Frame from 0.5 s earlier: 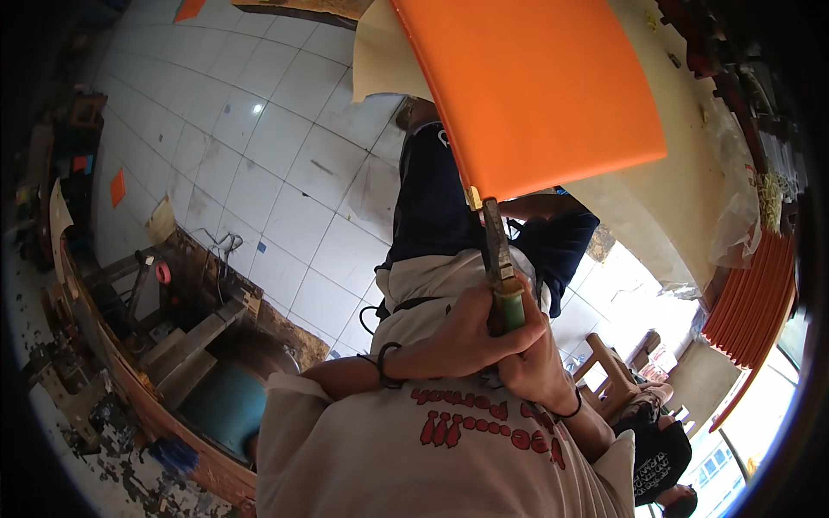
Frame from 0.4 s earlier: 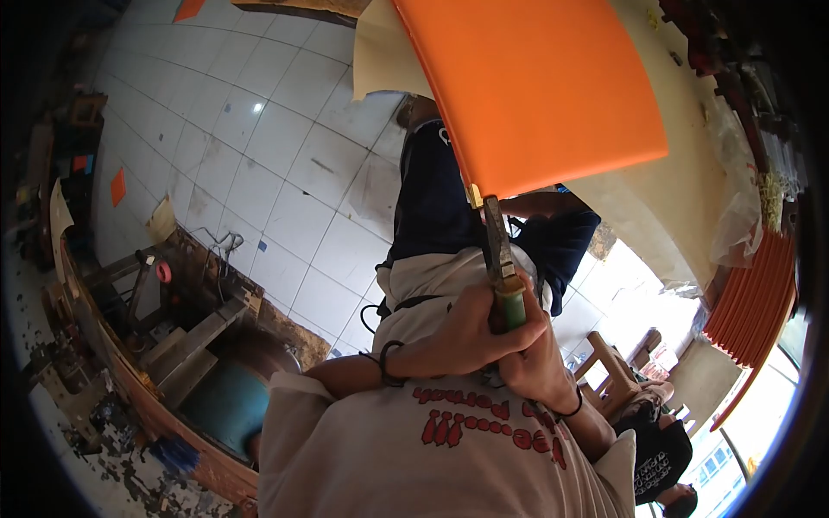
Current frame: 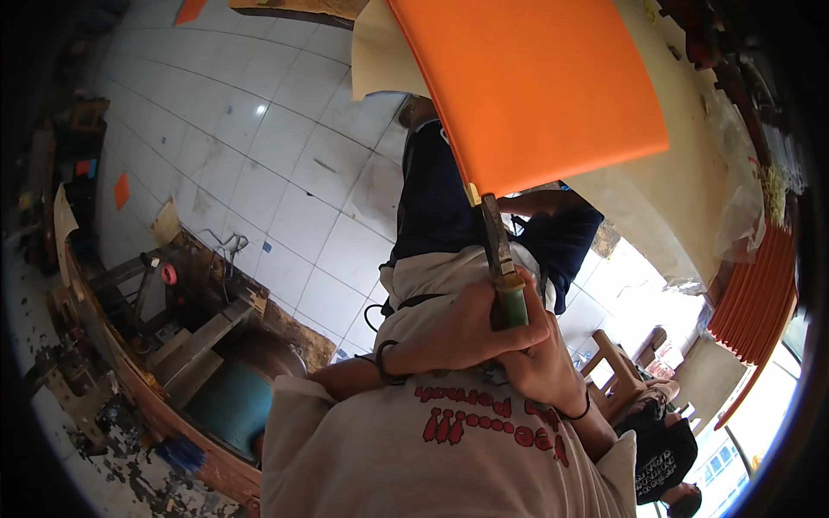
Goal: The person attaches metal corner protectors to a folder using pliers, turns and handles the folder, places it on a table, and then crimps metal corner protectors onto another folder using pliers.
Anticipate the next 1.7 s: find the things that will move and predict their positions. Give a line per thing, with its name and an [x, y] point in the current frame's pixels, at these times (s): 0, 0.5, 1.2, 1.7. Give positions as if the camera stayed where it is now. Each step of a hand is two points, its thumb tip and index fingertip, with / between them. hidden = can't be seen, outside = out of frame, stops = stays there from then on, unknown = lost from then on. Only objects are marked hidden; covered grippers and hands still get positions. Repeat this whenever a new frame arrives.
green-handled pliers: [506, 273] [514, 275] [526, 277] [525, 275]
left hand: [540, 331]/[532, 285] [466, 205]/[462, 178] [469, 207]/[464, 168] [468, 205]/[465, 170]
right hand: [504, 334]/[504, 272] [506, 351]/[492, 298] [519, 350]/[497, 292] [522, 344]/[497, 303]

